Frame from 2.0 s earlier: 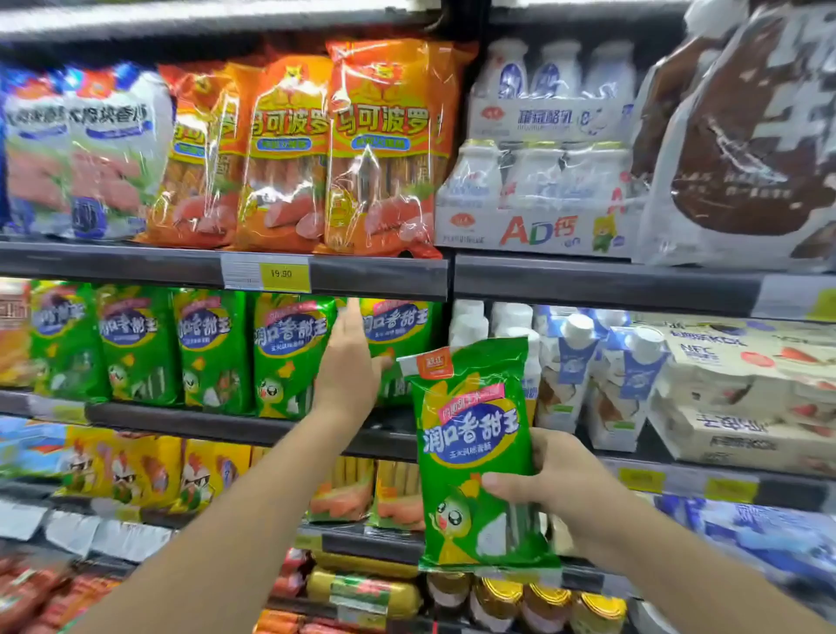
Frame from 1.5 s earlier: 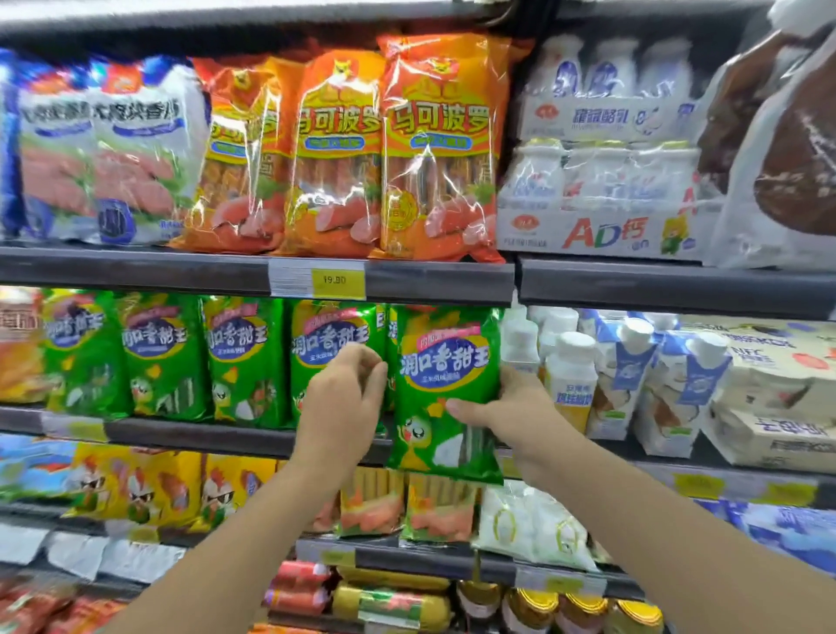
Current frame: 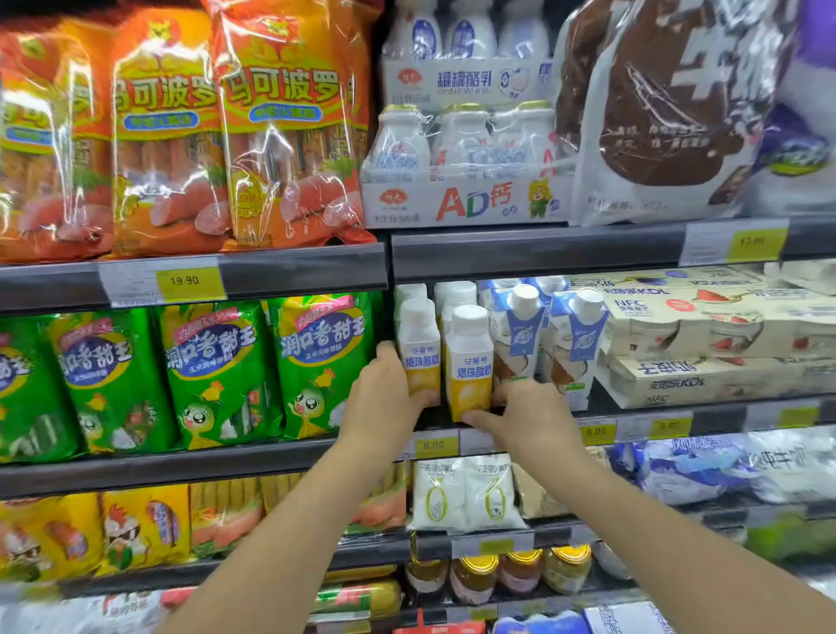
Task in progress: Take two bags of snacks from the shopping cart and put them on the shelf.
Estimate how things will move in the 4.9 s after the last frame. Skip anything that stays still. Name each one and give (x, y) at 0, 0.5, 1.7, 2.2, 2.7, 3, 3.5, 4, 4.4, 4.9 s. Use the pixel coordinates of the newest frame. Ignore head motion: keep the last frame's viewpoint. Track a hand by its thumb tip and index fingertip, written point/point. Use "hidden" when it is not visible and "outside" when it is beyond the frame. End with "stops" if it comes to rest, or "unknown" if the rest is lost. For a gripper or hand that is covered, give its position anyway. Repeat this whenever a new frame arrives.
white and yellow yogurt bottle: (469, 363) (467, 360) (477, 348) (483, 369) (488, 388) (488, 388) (488, 388) (482, 363) (477, 360) (478, 355)
left hand: (434, 390)/(400, 361) (435, 394)/(404, 367) (519, 381)/(494, 340) (543, 335)/(498, 290) (538, 333)/(505, 299) (540, 336)/(508, 302) (542, 337)/(510, 300) (495, 348)/(470, 306) (465, 351)/(462, 307) (467, 353)/(425, 302)
right hand: (458, 408)/(487, 422) (458, 404)/(492, 425) (564, 405)/(592, 392) (560, 400)/(585, 412) (558, 399)/(586, 405) (556, 396)/(578, 400) (555, 391)/(577, 396) (564, 396)/(583, 398) stops

